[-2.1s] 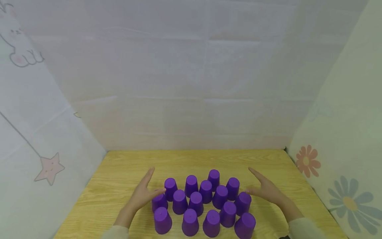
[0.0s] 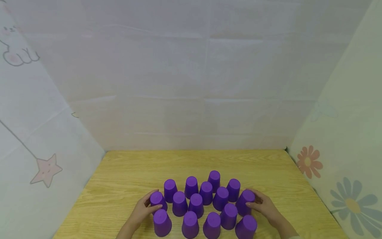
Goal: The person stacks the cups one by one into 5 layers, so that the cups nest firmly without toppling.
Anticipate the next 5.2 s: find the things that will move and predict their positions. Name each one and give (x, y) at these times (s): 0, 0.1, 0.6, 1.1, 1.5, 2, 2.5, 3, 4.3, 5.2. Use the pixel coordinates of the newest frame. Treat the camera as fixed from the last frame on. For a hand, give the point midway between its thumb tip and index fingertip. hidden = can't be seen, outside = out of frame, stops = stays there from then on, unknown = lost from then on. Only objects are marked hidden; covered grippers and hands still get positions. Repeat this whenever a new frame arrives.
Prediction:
purple plastic cup: (245, 202) (246, 201) (253, 185) (242, 167) (231, 160) (224, 157) (215, 158) (212, 161) (208, 163) (206, 164)
right hand: (242, 196) (243, 195) (248, 179) (238, 162) (227, 156) (218, 152) (210, 153) (207, 156) stops

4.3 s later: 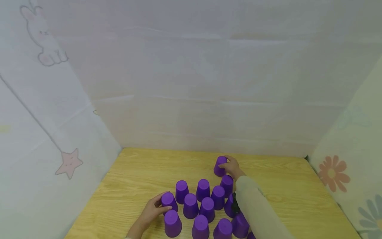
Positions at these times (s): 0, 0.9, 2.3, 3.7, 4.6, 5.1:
purple plastic cup: (169, 202) (169, 202) (158, 190) (171, 162) (187, 156) (195, 158)
left hand: (165, 200) (165, 199) (155, 184) (167, 156) (184, 150) (192, 151)
right hand: (216, 162) (217, 160) (222, 153) (251, 177) (266, 205) (260, 217)

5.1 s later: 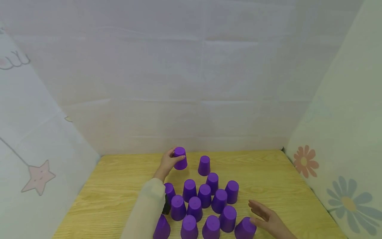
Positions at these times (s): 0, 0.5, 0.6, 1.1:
purple plastic cup: (180, 159) (185, 160) (186, 161) (190, 163)
left hand: (177, 152) (183, 155) (184, 155) (187, 158)
right hand: (246, 210) (242, 217) (242, 218) (242, 220)

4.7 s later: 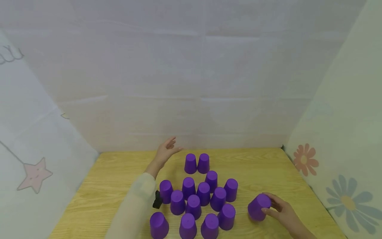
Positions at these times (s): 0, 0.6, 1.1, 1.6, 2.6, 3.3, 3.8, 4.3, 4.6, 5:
purple plastic cup: (259, 207) (260, 191) (255, 183) (247, 177) (234, 168) (226, 164) (221, 163) (218, 164) stops
left hand: (173, 142) (165, 158) (158, 174) (155, 190) (157, 213) (155, 219) stops
right hand: (258, 200) (259, 185) (253, 177) (244, 171) (229, 162) (221, 157) (217, 157) (215, 158) stops

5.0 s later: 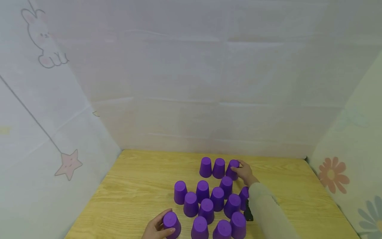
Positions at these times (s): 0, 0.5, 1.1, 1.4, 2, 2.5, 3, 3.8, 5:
purple plastic cup: (172, 225) (172, 226) (171, 225) (168, 220) (158, 199) (157, 186) (161, 177) (169, 169) (185, 163)
left hand: (168, 219) (168, 219) (166, 218) (163, 212) (155, 192) (154, 179) (158, 171) (166, 163) (183, 156)
right hand: (229, 164) (229, 164) (230, 160) (231, 159) (234, 157) (236, 160) (242, 169) (250, 189) (242, 214)

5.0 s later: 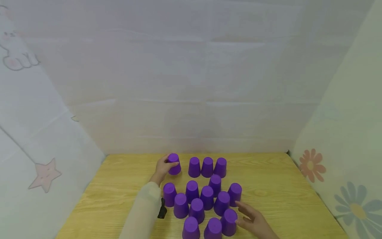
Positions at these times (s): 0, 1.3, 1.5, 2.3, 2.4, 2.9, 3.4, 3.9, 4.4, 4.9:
purple plastic cup: (174, 164) (180, 168) stops
purple plastic cup: (229, 222) (228, 222) (228, 222) (227, 223) (227, 223) (229, 223) (233, 222) (238, 217) (242, 211) (251, 204)
left hand: (171, 157) (177, 163) (177, 163) (178, 162) (177, 163) (177, 162) (175, 157) (169, 154) (171, 163) (175, 180)
right hand: (232, 211) (225, 215) (224, 215) (223, 216) (223, 216) (225, 216) (230, 215) (234, 210) (238, 205) (248, 197)

